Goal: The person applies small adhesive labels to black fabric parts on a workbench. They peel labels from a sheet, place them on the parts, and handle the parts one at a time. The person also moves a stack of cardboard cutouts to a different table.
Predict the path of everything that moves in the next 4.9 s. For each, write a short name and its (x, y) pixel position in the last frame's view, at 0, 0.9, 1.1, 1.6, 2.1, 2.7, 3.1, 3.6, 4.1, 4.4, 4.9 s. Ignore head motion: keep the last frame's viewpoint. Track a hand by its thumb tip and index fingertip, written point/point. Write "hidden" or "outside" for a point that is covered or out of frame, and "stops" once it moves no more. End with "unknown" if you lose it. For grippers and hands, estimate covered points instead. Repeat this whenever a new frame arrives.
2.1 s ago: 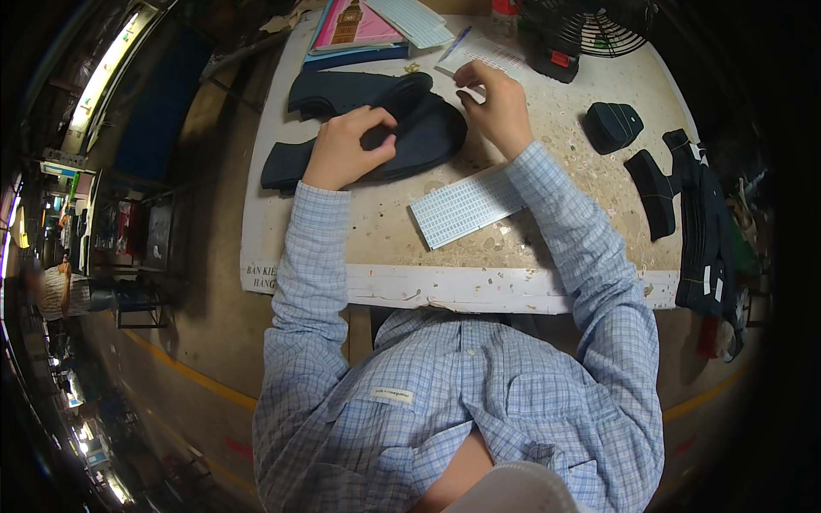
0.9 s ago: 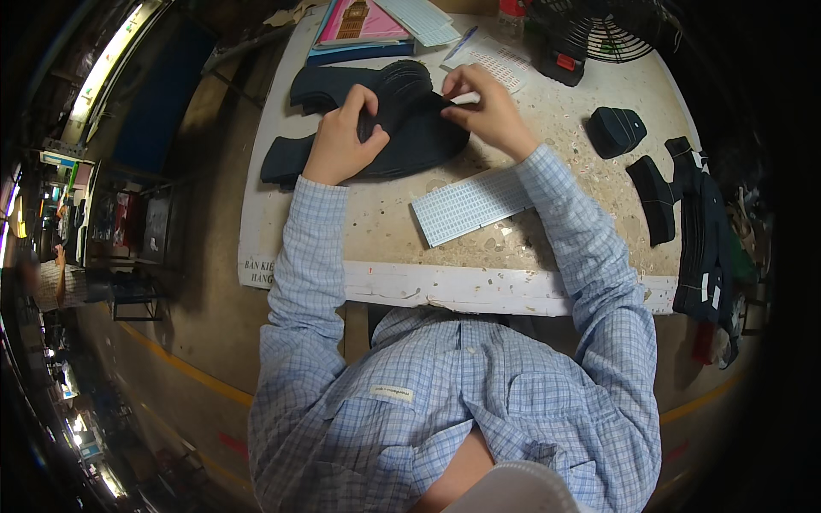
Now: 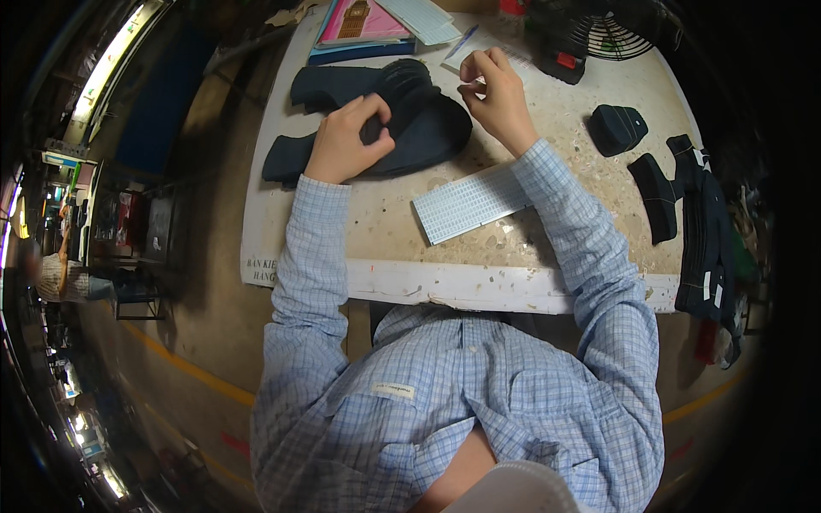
stack of black fabric shoe uppers: (398, 123) (363, 124) (375, 126) (375, 126) (375, 126) (375, 126) (375, 126) (375, 126) (364, 121) stops
light blue label sheet: (475, 203) (475, 202) (476, 203) (498, 182) (504, 187) (516, 195) (516, 196) (518, 198) (497, 197) stops
left hand: (385, 133)/(382, 121) (282, 124)/(256, 115) (285, 119)/(252, 105) (451, 175)/(454, 171) (448, 177)/(453, 175) (454, 185)/(460, 184) (455, 187)/(461, 187) (456, 191)/(460, 189) (439, 167)/(420, 122) (436, 158)/(419, 120) (433, 168)/(424, 137)
right hand: (465, 90)/(464, 75) (476, 164)/(475, 155) (470, 182)/(471, 170) (499, 157)/(498, 147) (485, 170)/(485, 158) (481, 179)/(465, 139) (483, 178)/(468, 125) (477, 175)/(468, 119) (437, 128)/(439, 123) (458, 96)/(462, 92) (444, 129)/(443, 121)

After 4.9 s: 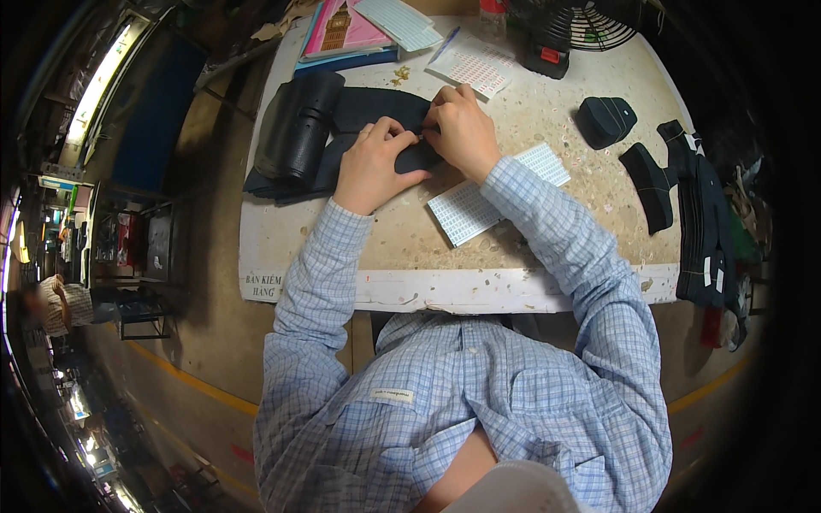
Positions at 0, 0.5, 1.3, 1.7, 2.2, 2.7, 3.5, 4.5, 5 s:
left hand: (423, 175)/(411, 145) (388, 140)/(401, 110) (411, 159)/(405, 133) (421, 167)/(408, 138) (402, 143)/(406, 124) (395, 149)/(393, 133) (412, 158)/(408, 131) (418, 161)/(410, 138) (418, 157)/(410, 139)
right hand: (431, 134)/(429, 127) (437, 109)/(439, 101) (447, 105)/(447, 93) (438, 120)/(434, 106) (432, 132)/(426, 110) (436, 121)/(440, 104) (436, 128)/(426, 115) (434, 127)/(433, 121) (429, 128)/(433, 116)

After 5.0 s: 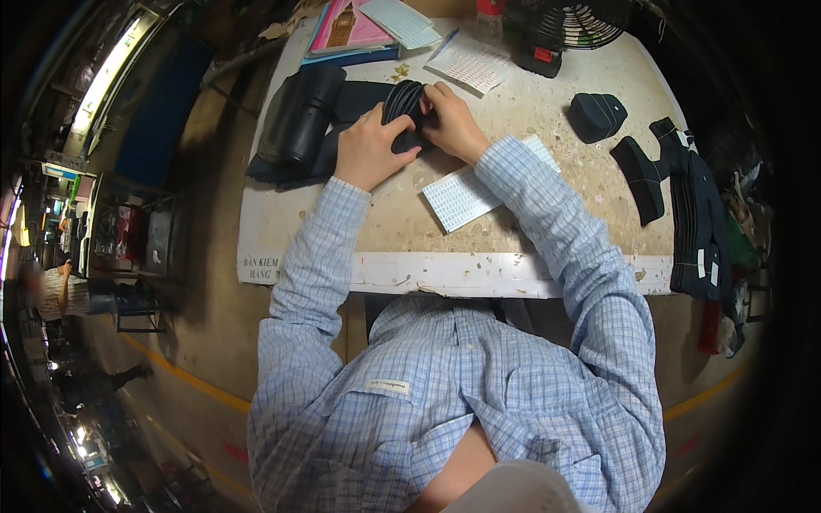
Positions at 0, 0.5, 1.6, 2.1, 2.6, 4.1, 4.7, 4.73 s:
stack of black fabric shoe uppers: (357, 115) (328, 125) (326, 108) (326, 108) (326, 108) (353, 122) stops
light blue label sheet: (482, 187) (482, 187) (432, 124) (422, 127) (408, 115) (502, 74) stops
left hand: (414, 148)/(407, 130) (292, 91)/(281, 86) (365, 120)/(372, 123) (356, 117)/(365, 123) (349, 112)/(357, 109) (415, 162)/(401, 131) (397, 138)/(399, 116) (397, 140)/(400, 120)
right hand: (426, 122)/(430, 110) (424, 104)/(419, 87) (385, 108)/(382, 101) (366, 108)/(362, 98) (420, 95)/(407, 53) (424, 123)/(422, 117) (446, 98)/(443, 87) (442, 105)/(438, 92)

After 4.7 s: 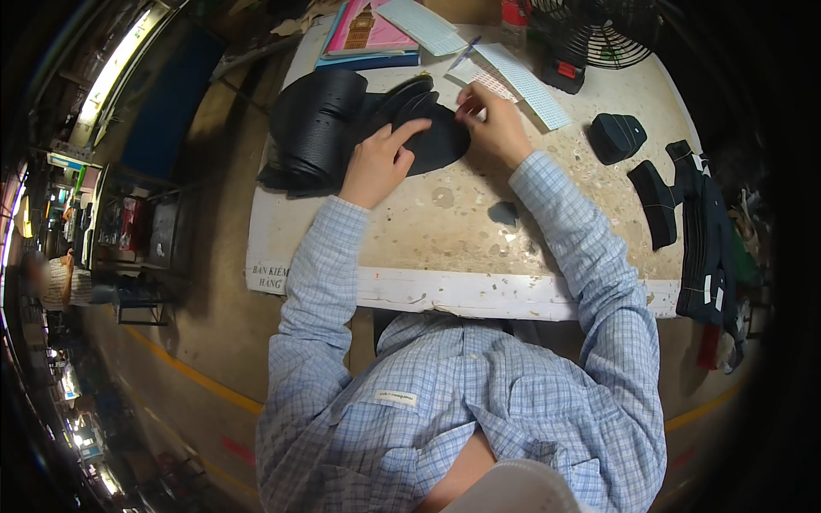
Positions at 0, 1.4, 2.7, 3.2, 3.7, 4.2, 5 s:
stack of black fabric shoe uppers: (368, 126) (357, 131) (359, 114) (351, 157) (439, 112) (487, 155) (475, 179)
left hand: (416, 152)/(420, 132) (248, 127)/(256, 146) (307, 130)/(342, 137) (295, 191)/(346, 148) (307, 87)/(355, 98) (428, 142)/(419, 156) (426, 137)/(439, 171)
right hand: (463, 117)/(460, 103) (448, 77)/(452, 86) (340, 69)/(331, 1) (362, 125)/(282, 15) outside (558, 78)/outside (535, 175)/(387, 62)

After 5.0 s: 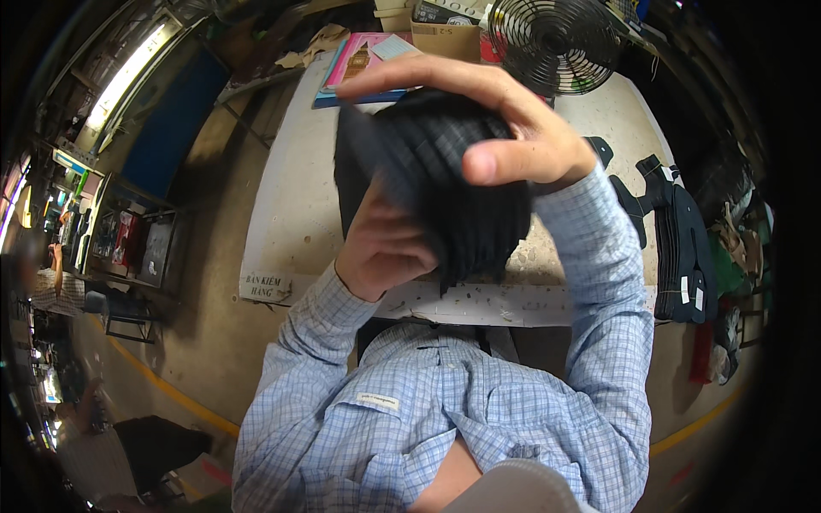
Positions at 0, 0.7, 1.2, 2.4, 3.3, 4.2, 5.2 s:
stack of black fabric shoe uppers: (436, 180) (463, 211) (451, 196) (393, 185) (400, 191) (398, 195) (399, 188)
left hand: (400, 151)/(406, 171) (379, 149)/(427, 187) (377, 172)/(425, 182) (274, 116)/(351, 116) (306, 252)/(288, 220) (400, 220)/(410, 216) (346, 242)/(321, 234)
right hand: (457, 150)/(367, 88) (429, 174)/(418, 107) (470, 237)/(406, 103) (408, 187)/(368, 82) (389, 124)/(414, 119) (484, 189)/(458, 188) (349, 266)/(365, 220)

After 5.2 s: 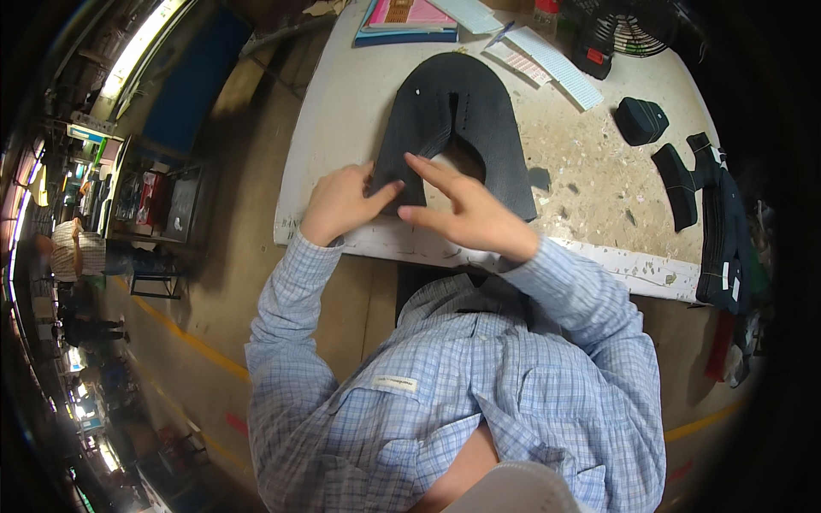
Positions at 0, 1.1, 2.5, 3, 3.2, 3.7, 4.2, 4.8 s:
yellow rubber band: hidden hidden hidden (456, 18) (448, 24) (504, 9) (501, 29) (504, 28)
left hand: (395, 183)/(366, 174) (390, 81)/(389, 74) (382, 179)/(376, 194) (400, 48)/(406, 43) (438, 26)/(444, 28) (454, 45)/(445, 44) (485, 22)/(481, 19) (436, 51)/(423, 45)
right hand: (404, 206)/(418, 158) (435, 44)/(422, 17) (461, 50)/(457, 49) (455, 18)/(454, 12) (452, 25)/(452, 22) (501, 6)/(483, 10) (506, 32)/(509, 29) (506, 30)/(474, 16)

